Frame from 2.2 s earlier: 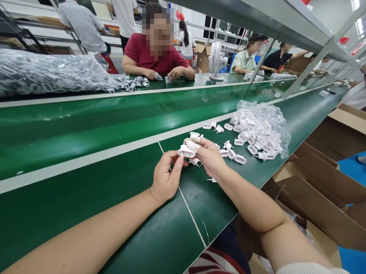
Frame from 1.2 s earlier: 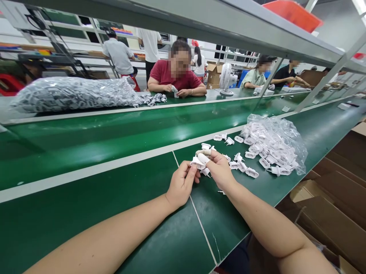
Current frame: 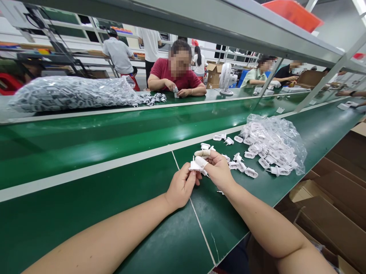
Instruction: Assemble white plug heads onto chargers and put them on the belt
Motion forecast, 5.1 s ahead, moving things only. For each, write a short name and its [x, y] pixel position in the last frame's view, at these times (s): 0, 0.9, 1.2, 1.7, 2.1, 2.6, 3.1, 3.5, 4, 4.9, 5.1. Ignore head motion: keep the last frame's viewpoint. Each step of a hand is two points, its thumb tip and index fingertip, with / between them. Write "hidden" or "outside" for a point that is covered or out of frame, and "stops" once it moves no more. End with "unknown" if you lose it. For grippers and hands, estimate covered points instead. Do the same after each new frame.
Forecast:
right hand: [193, 160]/[195, 155] [195, 159]/[195, 155] [195, 158]/[196, 154] [195, 156]/[196, 153] [196, 155]/[196, 152] stops

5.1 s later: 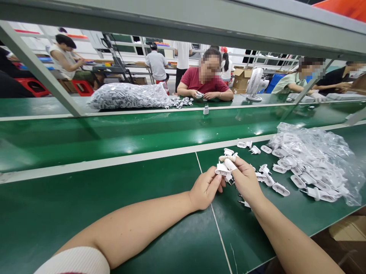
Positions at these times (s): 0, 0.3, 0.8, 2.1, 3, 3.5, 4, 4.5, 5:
white two-pin plug head: [222, 169] [222, 169] [222, 169] [222, 169] [219, 168] [216, 170] [232, 171] [244, 164] [233, 158]
white charger body: [282, 126] [282, 126] [282, 126] [282, 126] [282, 126] [282, 126] [282, 126] [261, 140] [239, 153]
left hand: [221, 175]/[222, 182] [221, 175]/[222, 182] [221, 175]/[222, 182] [221, 174]/[222, 182] [219, 170]/[220, 176] [217, 171]/[217, 172] [225, 130]/[222, 127] [239, 135]/[237, 131] [201, 154]/[198, 141]
right hand: [224, 160]/[220, 159] [224, 161]/[219, 158] [224, 161]/[219, 159] [224, 161]/[219, 158] [220, 162]/[216, 166] [216, 168]/[216, 165] [237, 172]/[238, 165] [244, 168]/[253, 160] [233, 163]/[235, 156]

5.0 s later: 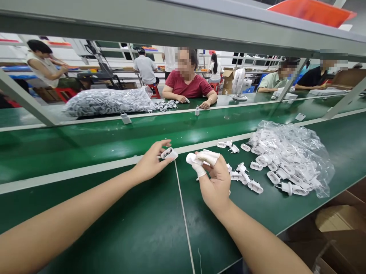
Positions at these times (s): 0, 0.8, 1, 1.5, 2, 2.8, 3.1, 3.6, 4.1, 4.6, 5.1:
white two-pin plug head: hidden [116, 210] [123, 210] [131, 207] [131, 207] [123, 210] [122, 193] [125, 191] [71, 199] [98, 140] [55, 142]
white charger body: [169, 155] [145, 208] [145, 209] [146, 208] [146, 208] [140, 210] [134, 199] [134, 204] [94, 211] [101, 145] [58, 148]
left hand: [174, 157]/[172, 143] [163, 211]/[168, 203] [162, 211]/[166, 205] [162, 210]/[165, 206] [163, 211]/[163, 208] [161, 207]/[165, 205] [158, 202]/[163, 199] [149, 196]/[161, 210] [141, 193]/[164, 197] [123, 139]/[120, 138] [127, 159]/[109, 147]
right hand: [194, 164]/[194, 157] [154, 200]/[154, 195] [153, 204]/[152, 200] [156, 200]/[153, 198] [155, 202]/[149, 203] [155, 201]/[155, 199] [147, 217]/[159, 172] [152, 218]/[146, 194] [159, 208]/[146, 191] [170, 195]/[162, 182] [166, 199]/[158, 197]

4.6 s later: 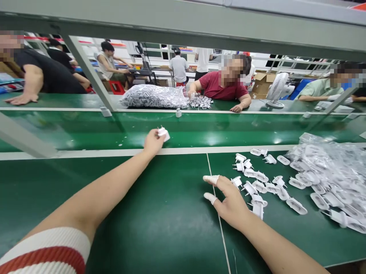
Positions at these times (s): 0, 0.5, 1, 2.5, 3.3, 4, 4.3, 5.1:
white two-pin plug head: [162, 131] [143, 129] [143, 129] [143, 129] [143, 129] [143, 129] hidden hidden
white charger body: [164, 136] [146, 134] [146, 134] [146, 134] [146, 134] [146, 134] hidden hidden
white two-pin plug head: hidden hidden hidden hidden hidden [223, 179] [215, 188] [226, 174]
white charger body: hidden [266, 141] [266, 141] [266, 141] [266, 141] [266, 141] [266, 141] [233, 159]
left hand: [168, 133]/[165, 131] [169, 150]/[157, 137] [188, 182]/[189, 171] [199, 212]/[205, 202] [195, 198]/[199, 196] [211, 167]/[210, 161] [235, 147]/[232, 140] [219, 154]/[217, 147]
right hand: [209, 192]/[203, 178] [207, 195]/[199, 191] [214, 183]/[207, 191] [203, 229]/[183, 211] [231, 183]/[226, 170] [229, 185]/[215, 176] [221, 194]/[209, 184] [223, 175]/[221, 168]

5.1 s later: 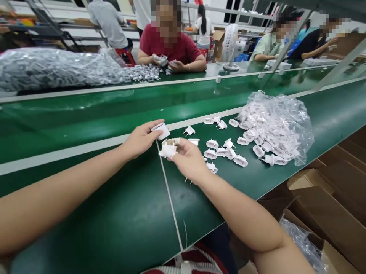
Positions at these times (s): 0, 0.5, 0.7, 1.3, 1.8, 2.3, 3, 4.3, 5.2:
white two-pin plug head: [168, 151] [111, 178] [124, 184] [127, 188] [125, 189] [112, 174] [109, 175] [104, 172] [71, 111]
white charger body: [161, 131] [117, 191] [125, 191] [125, 192] [124, 193] [109, 188] [103, 192] [103, 187] [81, 116]
left hand: [164, 129]/[164, 121] [150, 194]/[152, 165] [147, 191]/[151, 186] [144, 189]/[149, 188] [145, 190]/[150, 187] [140, 184]/[149, 173] [130, 183]/[148, 173] [136, 181]/[144, 171] [117, 119]/[83, 106]
right hand: [164, 152]/[161, 145] [134, 170]/[143, 162] [133, 183]/[125, 178] [134, 188]/[123, 183] [135, 185]/[133, 184] [130, 194]/[133, 154] [129, 195]/[124, 173] [136, 191]/[130, 168] [191, 155]/[181, 144]

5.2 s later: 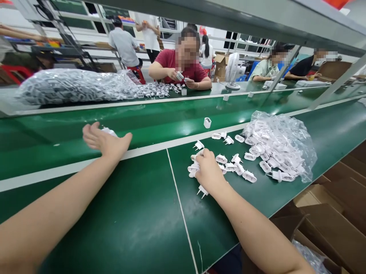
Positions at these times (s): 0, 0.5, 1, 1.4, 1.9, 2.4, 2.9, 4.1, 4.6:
white two-pin plug head: [193, 170] [193, 170] [194, 166] [191, 161] [164, 180] [150, 191] [153, 190] [153, 192] [151, 194]
white charger body: [207, 123] [207, 123] [190, 138] [162, 163] [145, 199] [143, 196] [140, 198] [136, 201] [113, 206]
left hand: [133, 134]/[106, 123] [200, 133]/[192, 117] unknown
right hand: [202, 169]/[192, 159] [200, 171]/[190, 159] [195, 169]/[187, 157] [189, 160]/[185, 151] [163, 181]/[170, 167] [163, 189]/[157, 185] [167, 185]/[162, 188] [168, 185]/[164, 187] [157, 196]/[150, 185]

